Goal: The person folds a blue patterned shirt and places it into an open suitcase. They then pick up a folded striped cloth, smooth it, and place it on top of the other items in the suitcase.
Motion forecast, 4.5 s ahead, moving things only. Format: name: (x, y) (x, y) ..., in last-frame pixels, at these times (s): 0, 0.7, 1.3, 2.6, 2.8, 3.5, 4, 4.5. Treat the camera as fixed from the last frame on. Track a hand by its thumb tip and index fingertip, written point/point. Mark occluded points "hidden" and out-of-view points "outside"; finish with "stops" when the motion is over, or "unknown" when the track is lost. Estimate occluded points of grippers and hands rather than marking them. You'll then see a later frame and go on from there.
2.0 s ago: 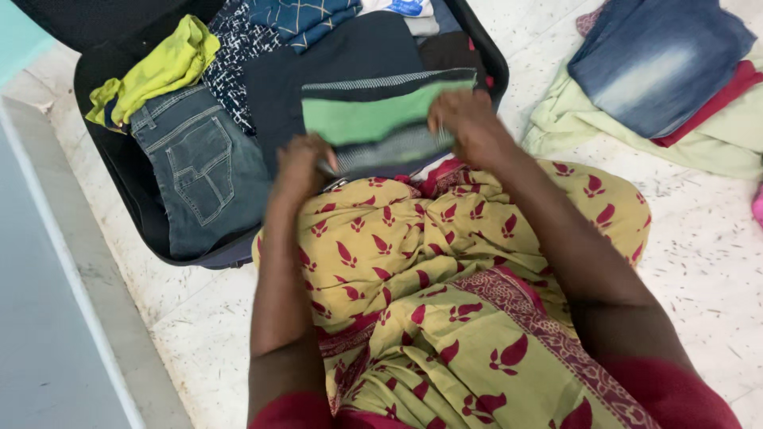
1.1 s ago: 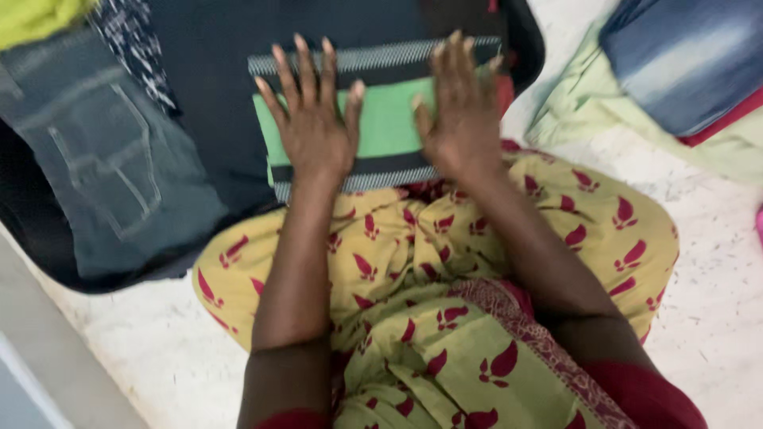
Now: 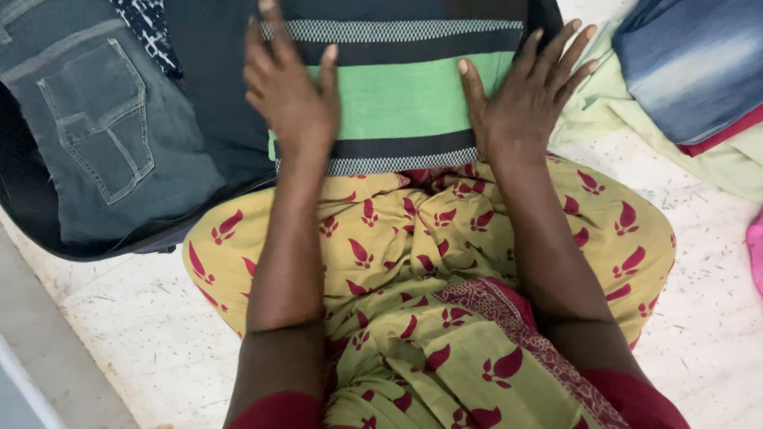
folded green, red and black striped cloth: (396, 98) (419, 42) (385, 101) stops
left hand: (337, 53)/(272, 12) (284, 89)/(246, 46) (389, 110)/(384, 57) (431, 112)/(412, 55) (407, 90)/(381, 38) (420, 114)/(391, 52) (378, 81)/(343, 33) (354, 85)/(315, 28)
right hand: (462, 63)/(535, 30) (518, 75)/(553, 32) (434, 105)/(432, 62) (416, 96)/(433, 44) (436, 79)/(460, 29) (396, 112)/(404, 61) (444, 76)/(469, 30) (422, 91)/(439, 40)

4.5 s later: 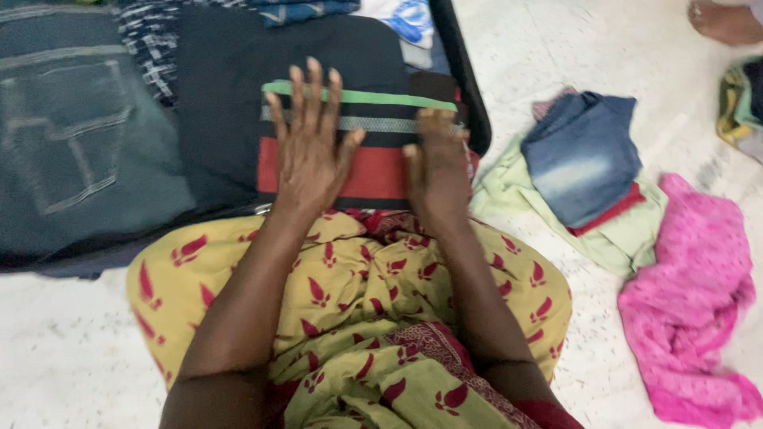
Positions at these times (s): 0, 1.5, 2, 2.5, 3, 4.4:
left hand: (359, 132)/(332, 79) (371, 154)/(349, 111) (321, 115)/(285, 74) (403, 164)/(385, 115) (351, 128)/(323, 89) (300, 112)/(261, 77)
right hand: (410, 149)/(426, 115) (385, 158)/(406, 120) (438, 145)/(465, 120) (401, 153)/(423, 117) (447, 142)/(468, 118) (447, 150)/(462, 121)

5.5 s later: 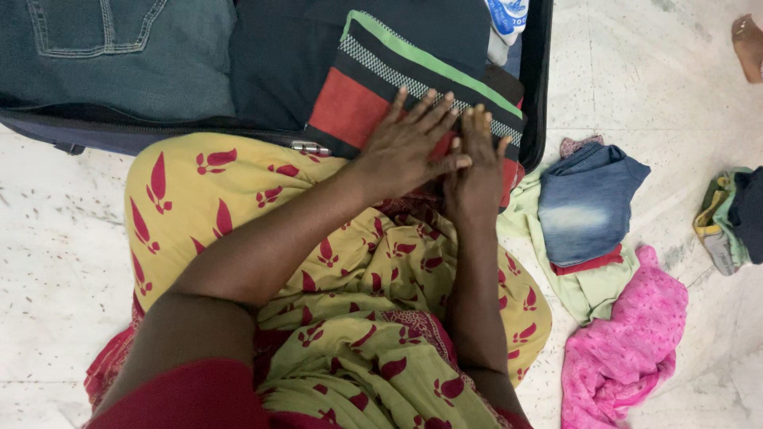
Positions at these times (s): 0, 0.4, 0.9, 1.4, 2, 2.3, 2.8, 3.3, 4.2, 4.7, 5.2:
left hand: (465, 165)/(452, 108) (444, 122)/(412, 52) (462, 166)/(452, 99) (457, 162)/(454, 96) (429, 113)/(412, 54) (398, 88)/(380, 31) (470, 158)/(469, 89) (442, 124)/(435, 67) (462, 149)/(455, 88) (431, 102)/(422, 48) (371, 51)/outside
right hand: (458, 139)/(473, 112) (490, 137)/(514, 116) (461, 136)/(483, 109) (460, 138)/(483, 110) (463, 136)/(498, 114) (477, 136)/(509, 118) (445, 141)/(459, 105) (470, 135)/(496, 108) (446, 140)/(462, 105) (474, 135)/(500, 110) (504, 141)/(520, 125)

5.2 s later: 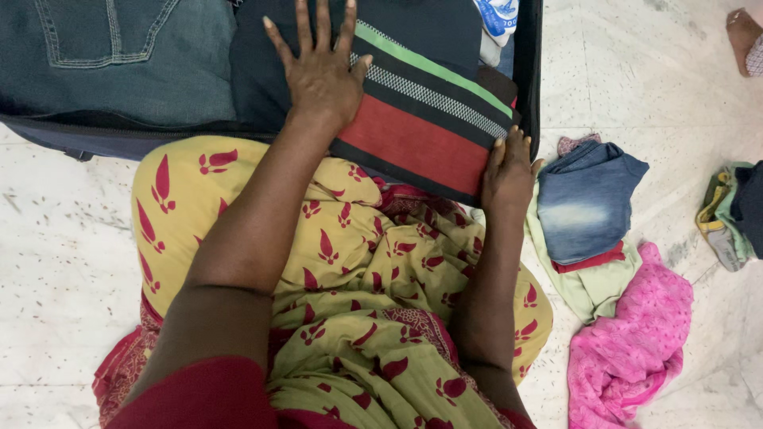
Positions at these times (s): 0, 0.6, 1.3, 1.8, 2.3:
left hand: (367, 54)/(351, 2) (423, 123)/(430, 103) (449, 138)/(448, 101) (384, 73)/(363, 21) (455, 134)/(448, 82)
right hand: (499, 141)/(516, 125) (465, 140)/(476, 113) (451, 137)/(463, 107) (489, 140)/(512, 125) (447, 134)/(469, 101)

